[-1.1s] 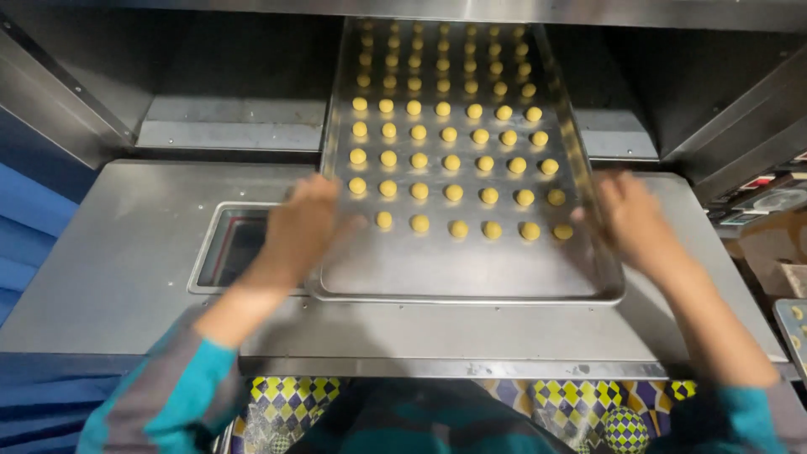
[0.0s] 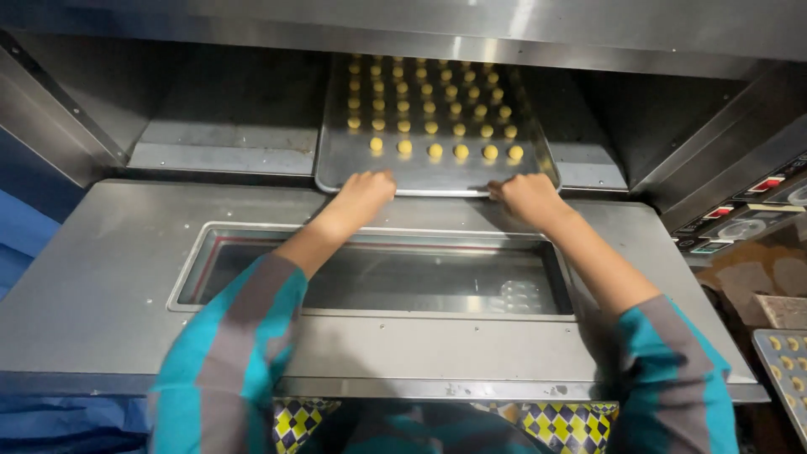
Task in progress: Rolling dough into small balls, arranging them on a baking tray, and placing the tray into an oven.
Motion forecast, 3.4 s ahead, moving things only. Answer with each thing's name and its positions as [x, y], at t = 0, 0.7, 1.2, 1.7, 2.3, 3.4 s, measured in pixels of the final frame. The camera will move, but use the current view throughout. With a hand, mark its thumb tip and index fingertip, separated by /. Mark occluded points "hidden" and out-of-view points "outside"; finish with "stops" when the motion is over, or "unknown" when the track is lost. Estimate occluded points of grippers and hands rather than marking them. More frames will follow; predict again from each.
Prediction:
metal baking tray with dough balls: [431, 91] [425, 34] [449, 44] [449, 44] [449, 44] hidden
steel oven door with window: [376, 274] [376, 274] [376, 274] [376, 274] [305, 208] [182, 238]
left hand: [385, 195]/[387, 196] [390, 158]/[386, 126] [242, 390]/[252, 378] [357, 311]/[362, 310] [265, 351]/[266, 321] [157, 351]/[157, 287]
right hand: [503, 198]/[496, 193] [492, 159]/[487, 130] unknown

